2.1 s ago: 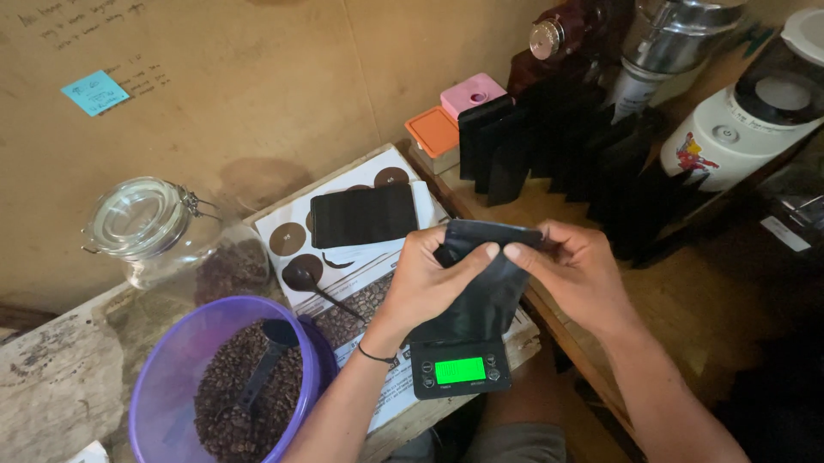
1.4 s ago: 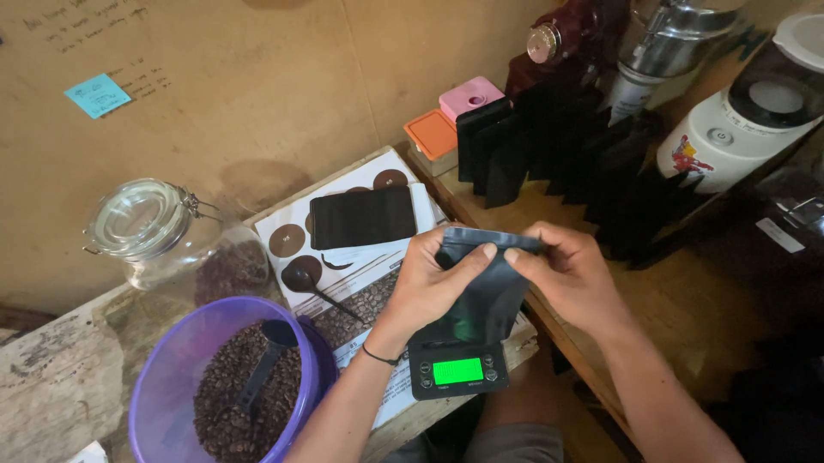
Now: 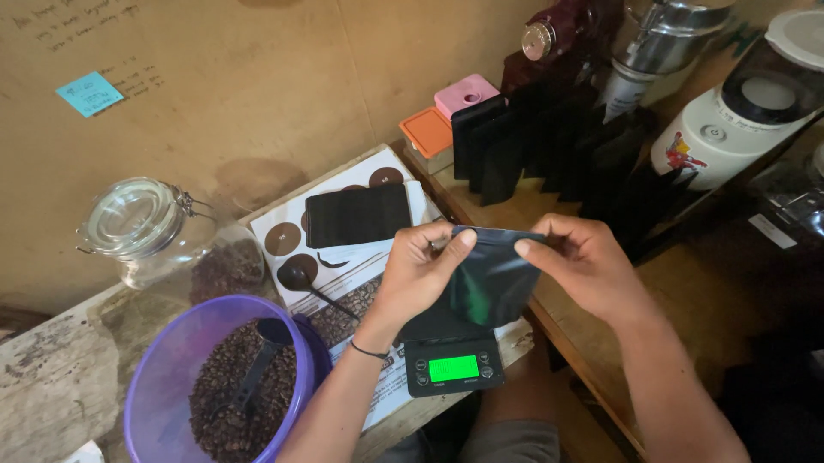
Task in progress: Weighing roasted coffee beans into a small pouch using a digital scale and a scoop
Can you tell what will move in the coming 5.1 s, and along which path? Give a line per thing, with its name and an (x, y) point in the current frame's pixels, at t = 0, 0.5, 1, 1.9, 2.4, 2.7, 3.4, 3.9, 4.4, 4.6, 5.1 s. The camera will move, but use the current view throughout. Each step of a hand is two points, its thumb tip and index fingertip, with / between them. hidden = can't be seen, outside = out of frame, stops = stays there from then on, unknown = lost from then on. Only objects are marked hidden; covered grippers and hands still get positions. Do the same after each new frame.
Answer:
black coffee pouch: (493, 277) (494, 281) (494, 267) (524, 195) (512, 181) (520, 181) (520, 176) (511, 181) stops
black coffee pouch: (358, 215) (358, 215) (358, 215) (358, 215) (358, 215) (358, 215) (358, 215) (358, 215) (362, 217) (399, 229) (454, 228)
left hand: (468, 235)/(467, 257) (486, 237)/(481, 250) (459, 220)/(456, 250) (503, 200)/(497, 202) (502, 205)/(493, 200) (504, 196)/(495, 197) (497, 201)/(491, 194) (410, 242)/(389, 224) (394, 247)/(392, 238) (407, 256)/(411, 248) (397, 238)/(391, 234)
right hand: (519, 244)/(529, 261) (525, 252)/(525, 263) (533, 232)/(528, 237) (519, 223)/(545, 211) (512, 229)/(523, 213) (518, 215)/(531, 196) (533, 192)/(543, 178) (459, 238)/(464, 244) (435, 241)/(432, 225) (441, 249)/(422, 211) (506, 224)/(504, 219)

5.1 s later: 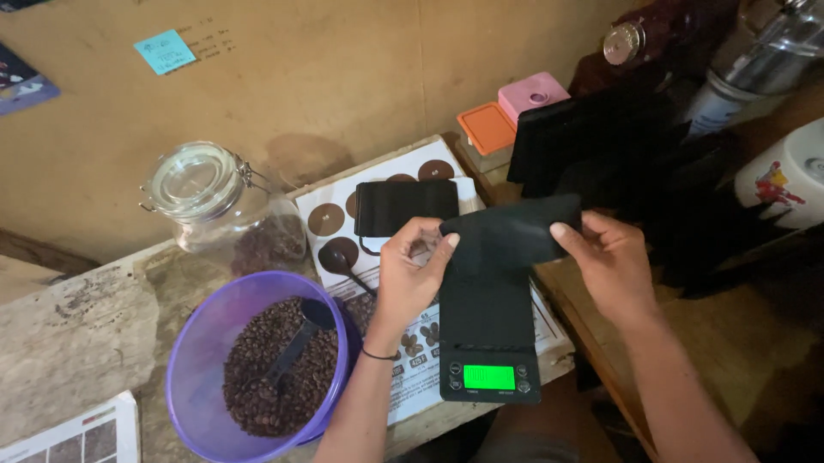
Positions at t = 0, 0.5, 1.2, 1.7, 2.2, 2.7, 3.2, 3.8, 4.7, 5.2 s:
black coffee pouch: (510, 233) (515, 247) (501, 263) (502, 263) (506, 267) (503, 255) (501, 246) (518, 245) (509, 284) (510, 292)
left hand: (456, 238)/(450, 233) (465, 251)/(464, 260) (499, 276)/(498, 279) (500, 273)/(500, 280) (507, 281)/(503, 287) (500, 268)/(493, 287) (496, 276)/(489, 292) (505, 286)/(494, 303) (507, 290)/(500, 236) (531, 297)/(525, 262)
right hand: (568, 237)/(566, 232) (553, 237)/(562, 230) (508, 279)/(500, 267) (508, 279)/(502, 270) (517, 287)/(522, 290) (513, 276)/(517, 280) (529, 267)/(536, 271) (521, 279)/(537, 281) (520, 326)/(557, 323) (518, 313)/(532, 316)

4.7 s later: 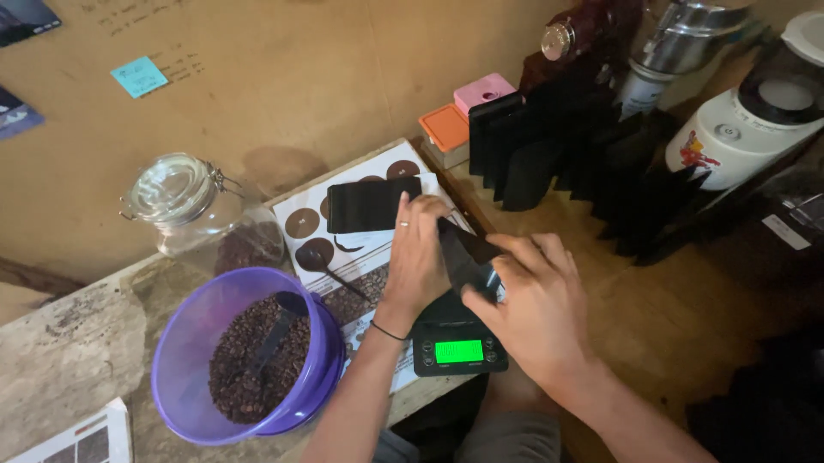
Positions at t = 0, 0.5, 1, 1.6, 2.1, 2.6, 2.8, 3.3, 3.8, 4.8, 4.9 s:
black coffee pouch: (466, 257) (460, 261) (421, 281) (343, 406) outside outside outside outside (118, 442) outside outside
black measuring scoop: (277, 332) (277, 332) (277, 332) (277, 332) (270, 354) (272, 343) (265, 342) (256, 339) (210, 383) (271, 354) (271, 356)
left hand: (464, 262)/(449, 211) (476, 258)/(463, 225) (444, 287)/(428, 243) (380, 435)/(342, 367) outside outside/(109, 462) outside (165, 462)/(91, 452) (168, 434)/(94, 426) (182, 458)/(103, 442) (183, 461)/(106, 444)
right hand: (467, 285)/(499, 278) (457, 268)/(471, 271) (422, 317)/(432, 308) (335, 309)/(329, 316) (267, 358)/(247, 350) (263, 362)/(242, 357) (251, 350)/(236, 353) (229, 360)/(211, 349) (177, 402)/(130, 412) (235, 376)/(220, 372) (234, 384)/(221, 376)

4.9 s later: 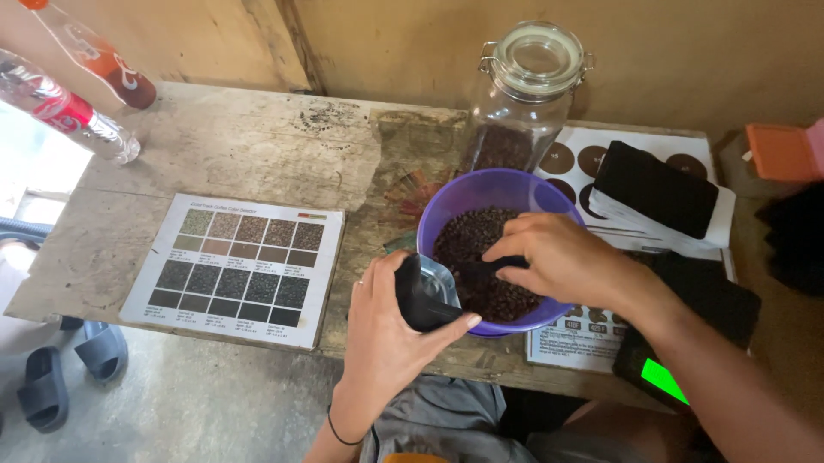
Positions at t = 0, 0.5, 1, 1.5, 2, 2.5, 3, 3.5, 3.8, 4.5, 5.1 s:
black coffee pouch: (426, 292) (447, 271) (454, 267) (433, 282) (429, 289) (440, 275) (452, 264) (438, 272) (431, 285) (443, 272) (444, 275)
black measuring scoop: (500, 264) (542, 237) (508, 261) (519, 214) (521, 273) (529, 239) (505, 252) (511, 225) (502, 228) (536, 238) (487, 280)
left hand: (474, 319)/(411, 260) (493, 294)/(429, 240) (503, 292)/(433, 236) (483, 308)/(415, 249) (476, 312)/(414, 257) (487, 295)/(423, 247) (498, 281)/(432, 234) (488, 294)/(421, 242) (477, 301)/(415, 256) (487, 290)/(425, 244) (483, 293)/(426, 251)
right hand: (500, 276)/(486, 260) (571, 252)/(555, 229) (532, 270)/(512, 257) (584, 219)/(542, 212) (536, 286)/(519, 271) (550, 256)/(540, 241) (532, 262)/(519, 250) (553, 237)/(539, 225) (531, 243)/(519, 243) (569, 254)/(553, 231) (523, 302)/(503, 283)

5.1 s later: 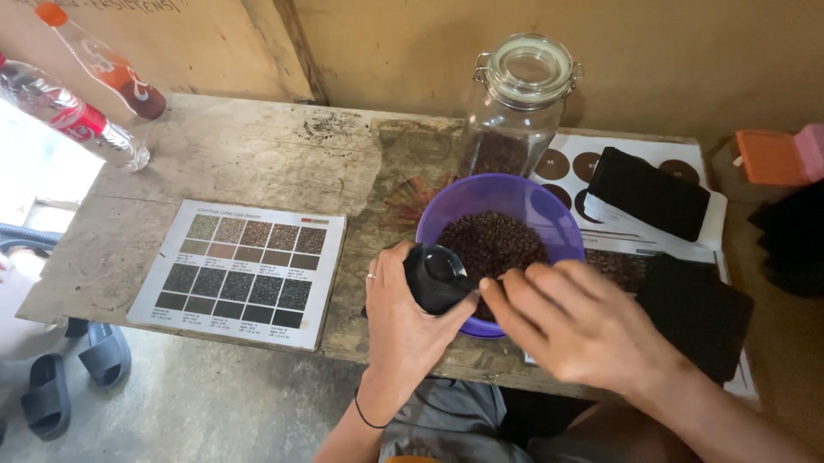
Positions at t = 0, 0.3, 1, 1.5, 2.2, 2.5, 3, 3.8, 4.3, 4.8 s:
black coffee pouch: (436, 278) (428, 278) (442, 283) (594, 294) (778, 290) (811, 290) (807, 290) (774, 289) (801, 290) (792, 300)
black measuring scoop: (479, 283) (495, 242) (503, 258) stops
left hand: (474, 295)/(419, 254) (473, 291)/(414, 249) (482, 288)/(427, 250) (681, 356)/(555, 243) (747, 284)/(758, 281) (753, 286)/(761, 287) (740, 280)/(740, 280) (713, 278)/(716, 281) (740, 289)/(739, 284) (730, 290)/(731, 291)
right hand: (509, 301)/(490, 283) (541, 247)/(519, 247) (507, 273)/(500, 246) (634, 343)/(653, 359) (797, 314)/(805, 315) outside (808, 318)/(821, 322) (784, 321)/(795, 318) (798, 331)/(820, 340) (792, 333)/(812, 348)

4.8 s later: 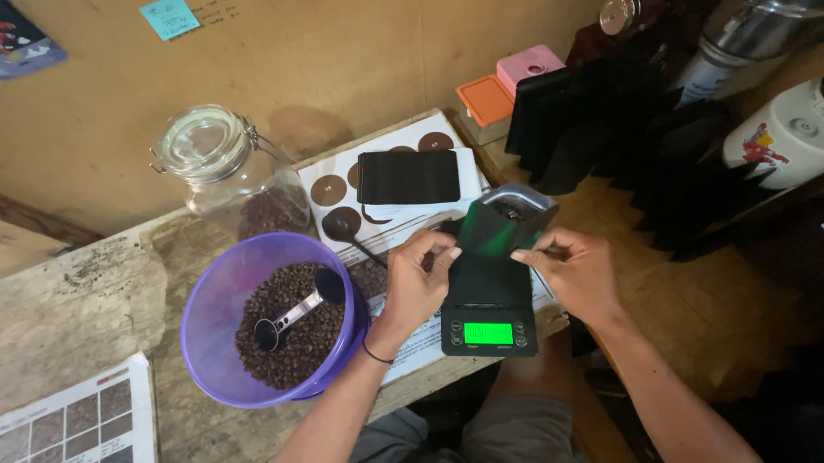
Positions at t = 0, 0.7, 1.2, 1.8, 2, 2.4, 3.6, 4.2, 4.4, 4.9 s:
black coffee pouch: (500, 229) (497, 227) (494, 230) (496, 234) (499, 231) (498, 239) (500, 232) (449, 255) (376, 260) (292, 269)
left hand: (456, 245)/(456, 247) (468, 250)/(466, 250) (461, 244)/(461, 250) (459, 239)/(457, 243) (462, 241)/(460, 243) (462, 243)/(464, 243) (429, 240)/(435, 220) (443, 290)/(407, 238) (390, 317)/(338, 262) (340, 309)/(313, 269)
right hand: (517, 253)/(532, 258) (509, 255)/(524, 257) (523, 249)/(532, 243) (521, 244)/(527, 243) (526, 242)/(532, 240) (524, 248)/(530, 243) (546, 238)/(546, 227) (476, 232)/(475, 226) (385, 244)/(382, 241) (290, 258)/(272, 257)

